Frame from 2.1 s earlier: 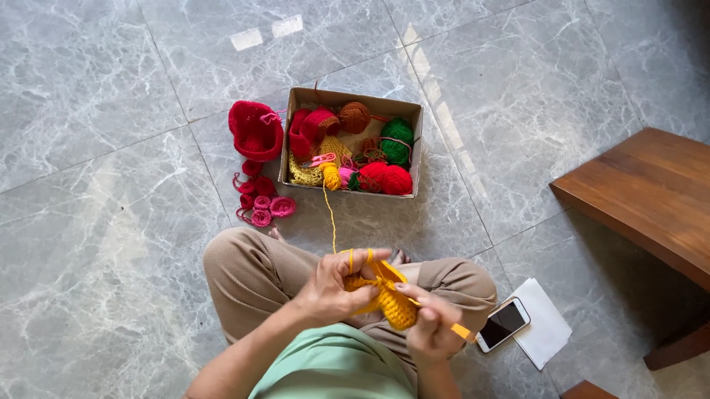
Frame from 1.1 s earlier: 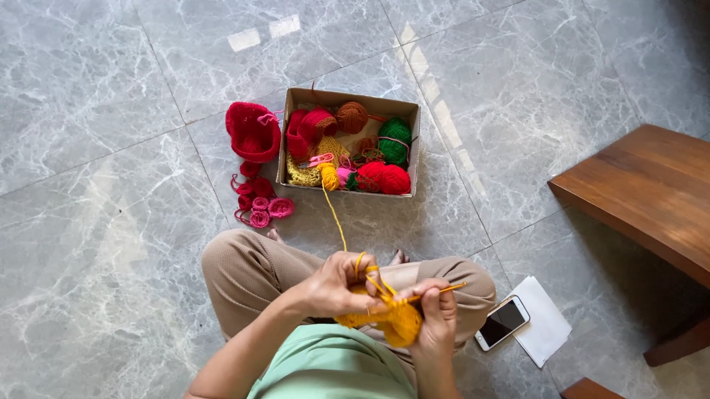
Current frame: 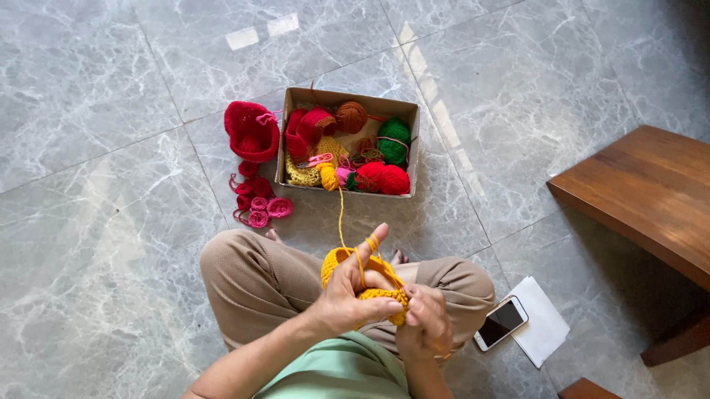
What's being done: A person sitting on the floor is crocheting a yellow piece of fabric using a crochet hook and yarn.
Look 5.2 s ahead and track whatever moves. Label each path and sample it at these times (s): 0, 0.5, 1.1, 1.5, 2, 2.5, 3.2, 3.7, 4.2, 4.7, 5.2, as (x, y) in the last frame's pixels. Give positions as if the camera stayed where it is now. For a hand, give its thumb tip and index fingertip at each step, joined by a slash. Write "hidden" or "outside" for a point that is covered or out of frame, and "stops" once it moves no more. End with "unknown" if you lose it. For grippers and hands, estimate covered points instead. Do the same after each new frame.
yellow crocheted piece: (368, 286) (374, 285) (372, 287) (371, 302) (372, 289) (383, 301) (375, 298) (374, 305) (381, 317) (393, 312) (386, 305)
orange crochet hook: (423, 324) (439, 300) (421, 320) (442, 306) (423, 290) (430, 323) (403, 326) (432, 301) (428, 311) (440, 303) (436, 321)
left hand: (392, 309)/(382, 229) (377, 297)/(385, 234) (396, 304)/(385, 233) (367, 301)/(386, 257) (391, 309)/(402, 248) (383, 314)/(390, 253) (384, 297)/(385, 241) (366, 313)/(349, 295) (369, 312)/(366, 290) (397, 319)/(385, 229) (384, 313)/(391, 240)
right hand: (409, 313)/(412, 306) (449, 303)/(441, 298) (407, 306)/(411, 299) (453, 315)/(443, 301) (427, 292)/(416, 282) (423, 321)/(427, 313) (392, 308)/(395, 308) (458, 299)/(437, 297) (444, 306)/(428, 308) (448, 310)/(434, 298) (428, 325)/(427, 310)

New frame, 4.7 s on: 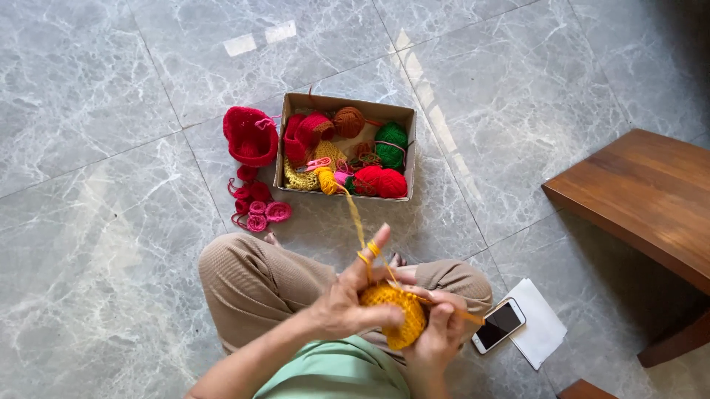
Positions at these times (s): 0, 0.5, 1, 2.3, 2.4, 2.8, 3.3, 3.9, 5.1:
yellow crocheted piece: (394, 311) (387, 306) (364, 276) (382, 311) (384, 308) (381, 312) (383, 300) (373, 315) (381, 307)
orange crochet hook: (439, 304) (436, 321) (424, 302) (419, 290) (420, 289) (423, 294) (434, 321) (428, 294) (426, 293)
left hand: (397, 318)/(386, 229) (384, 313)/(391, 241) (395, 313)/(397, 247) (387, 306)/(402, 259) (389, 308)/(398, 254) (385, 313)/(396, 257) (381, 303)/(387, 246) (369, 304)/(387, 267) (385, 307)/(377, 218)
right hand: (448, 310)/(434, 298) (428, 324)/(428, 310) (422, 307)/(415, 296) (439, 293)/(423, 286) (438, 294)/(423, 285) (436, 298)/(419, 289) (430, 309)/(420, 292) (455, 295)/(436, 290) (435, 297)/(421, 288)

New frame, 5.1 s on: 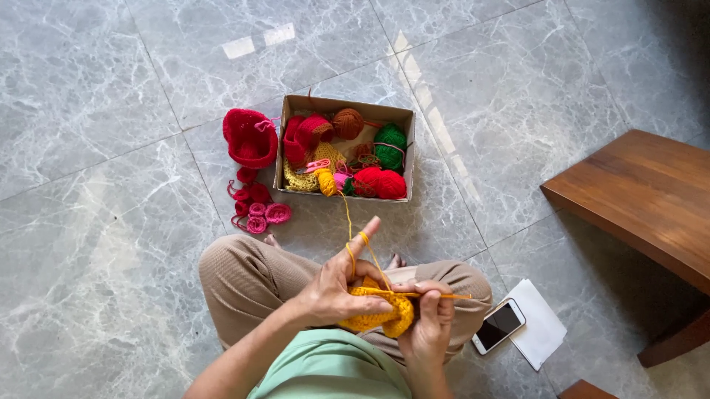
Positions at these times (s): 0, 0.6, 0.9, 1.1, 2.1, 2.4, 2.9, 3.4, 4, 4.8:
yellow crocheted piece: (380, 309) (363, 301) (361, 312) (356, 309) (351, 316) (367, 311) (354, 329) (382, 307) (382, 310) (375, 300)
orange crochet hook: (425, 295) (412, 326) (438, 314) (436, 305) (438, 314) (433, 299) (430, 312) (422, 286) (429, 291) (400, 319)
left hand: (385, 309)/(377, 220) (390, 304)/(375, 225) (369, 303)/(378, 232) (366, 304)/(383, 250) (348, 311)/(382, 272) (379, 306)/(388, 243) (354, 313)/(397, 267) (380, 307)/(387, 242) (378, 306)/(388, 251) (381, 299)/(381, 240)
right hand: (435, 298)/(420, 290) (397, 310)/(402, 307) (440, 320)/(435, 308) (452, 308)/(438, 302) (454, 321)/(439, 310) (453, 305)/(438, 295) (451, 318)/(436, 310) (437, 288)/(427, 281) (444, 295)/(432, 284) (388, 309)/(393, 310)

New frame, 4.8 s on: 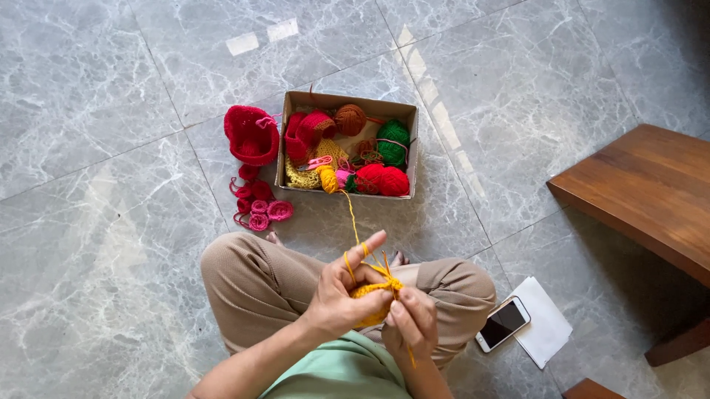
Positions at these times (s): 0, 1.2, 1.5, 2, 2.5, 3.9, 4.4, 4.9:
yellow crocheted piece: (376, 299) (373, 309) (363, 305) (365, 309) (349, 319) (378, 297) (369, 311) (382, 302)
orange crochet hook: (402, 318) (433, 312) (438, 296) (427, 325) (437, 311) (428, 315) (432, 318) (434, 295)
left hand: (382, 298)/(382, 238) (377, 303)/(374, 223) (370, 299)/(379, 234) (385, 311)/(387, 236) (348, 316)/(386, 269) (364, 293)/(379, 251) (366, 303)/(381, 274) (377, 315)/(396, 249)
right hand: (389, 308)/(395, 309) (426, 317)/(424, 300) (454, 302)/(439, 293) (409, 312)/(411, 304) (457, 313)/(440, 306) (422, 307)/(398, 293) (444, 329)/(440, 316) (432, 295)/(421, 290)

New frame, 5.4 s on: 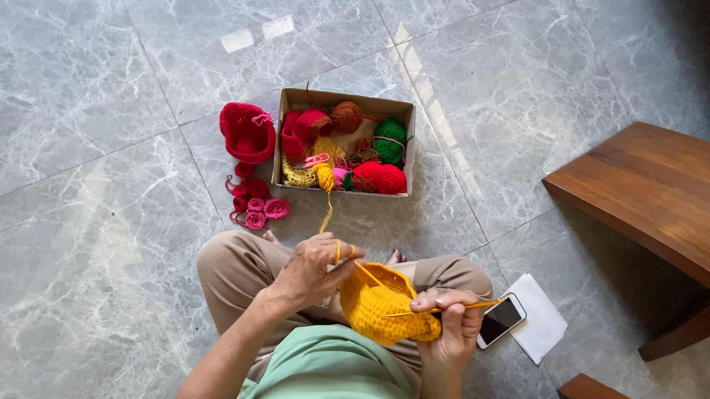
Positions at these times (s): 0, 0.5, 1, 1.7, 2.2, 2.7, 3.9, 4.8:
yellow crocheted piece: (384, 305) (392, 307) (381, 308) (375, 313) (346, 344) (383, 307) (373, 299) (378, 315)
orange crochet hook: (444, 308) (443, 326) (438, 315) (417, 329) (437, 327) (429, 297) (428, 311) (440, 301)
left hand: (354, 265)/(358, 257) (398, 306)/(374, 222) (378, 301)/(380, 227) (390, 323)/(384, 248) (342, 333)/(383, 293) (380, 314)/(393, 252) (358, 296)/(380, 274) (367, 296)/(374, 267)
right hand: (459, 311)/(443, 304) (436, 327)/(435, 312) (435, 322)/(433, 307) (406, 318)/(408, 318) (459, 334)/(442, 324) (430, 300)/(424, 290) (429, 310)/(426, 303) (459, 303)/(444, 297)

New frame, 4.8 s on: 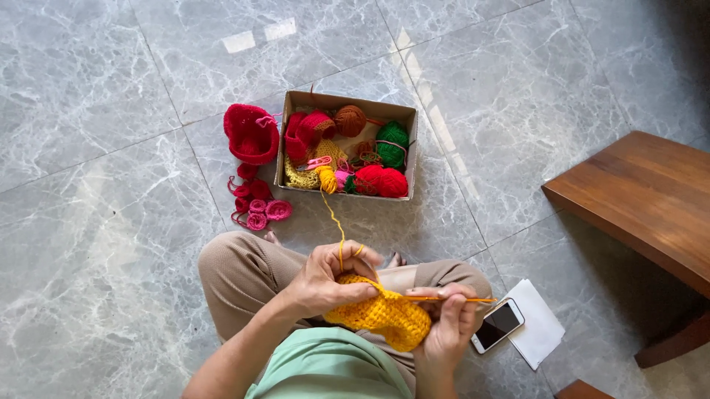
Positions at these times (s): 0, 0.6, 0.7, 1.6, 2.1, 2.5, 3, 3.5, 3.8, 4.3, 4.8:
yellow crocheted piece: (380, 313) (371, 294) (374, 304) (369, 307) (354, 319) (384, 303) (379, 297) (375, 293) (369, 312) (370, 308) (369, 304)
orange crochet hook: (442, 299) (417, 327) (429, 321) (426, 316) (438, 307) (427, 285) (429, 303) (424, 312) (423, 324) (428, 303) (420, 314)
left hand: (370, 294)/(377, 265) (390, 306)/(377, 225) (383, 305)/(379, 229) (388, 304)/(389, 233) (354, 315)/(383, 284) (383, 304)/(391, 232) (379, 301)/(388, 244) (364, 288)/(373, 239) (381, 306)/(393, 251) (385, 309)/(396, 260) (380, 299)/(378, 229)
right hand: (461, 301)/(446, 295) (401, 308)/(405, 307) (416, 313)/(419, 306) (417, 308)/(412, 302) (457, 309)/(440, 303) (433, 286)/(431, 282) (423, 304)/(426, 295) (420, 308)/(419, 300) (411, 321)/(412, 309) (431, 307)/(421, 296) (405, 304)/(409, 297)

